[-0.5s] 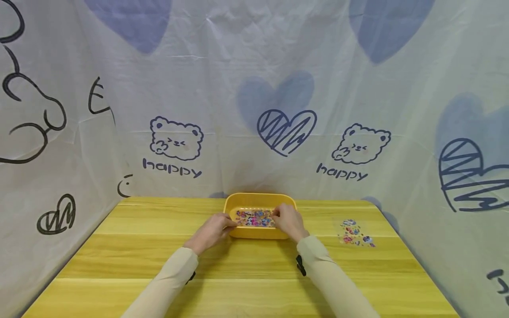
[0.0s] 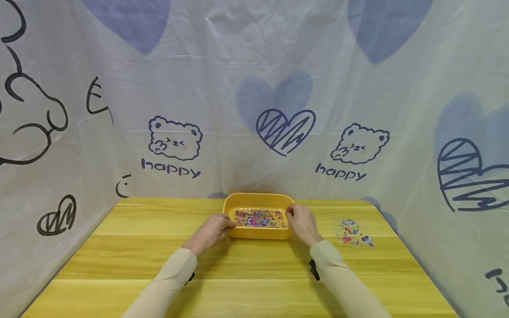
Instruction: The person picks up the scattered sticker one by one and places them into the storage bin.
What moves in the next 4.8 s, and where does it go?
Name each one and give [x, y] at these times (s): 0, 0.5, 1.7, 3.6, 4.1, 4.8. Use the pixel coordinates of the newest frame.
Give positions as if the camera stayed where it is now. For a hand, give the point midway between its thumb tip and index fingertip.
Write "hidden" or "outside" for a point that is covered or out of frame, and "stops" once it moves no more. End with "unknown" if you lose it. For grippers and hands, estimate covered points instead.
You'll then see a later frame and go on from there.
clear sheet of colorful stickers: [352, 233] [352, 233] [352, 233] [345, 236] [338, 228] [332, 222]
right hand: [283, 210] [304, 217] [358, 236] [352, 232] [348, 229] [344, 221]

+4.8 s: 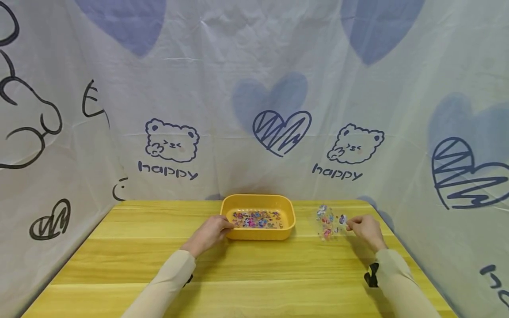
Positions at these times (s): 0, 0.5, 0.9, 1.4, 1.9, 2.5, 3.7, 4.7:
clear sheet of colorful stickers: [329, 223] [322, 210] [317, 203] [302, 202] [282, 206] [270, 213] [268, 219] [268, 219]
right hand: [341, 221] [334, 211] [329, 206] [315, 206] [297, 208] [281, 211] [284, 214] unknown

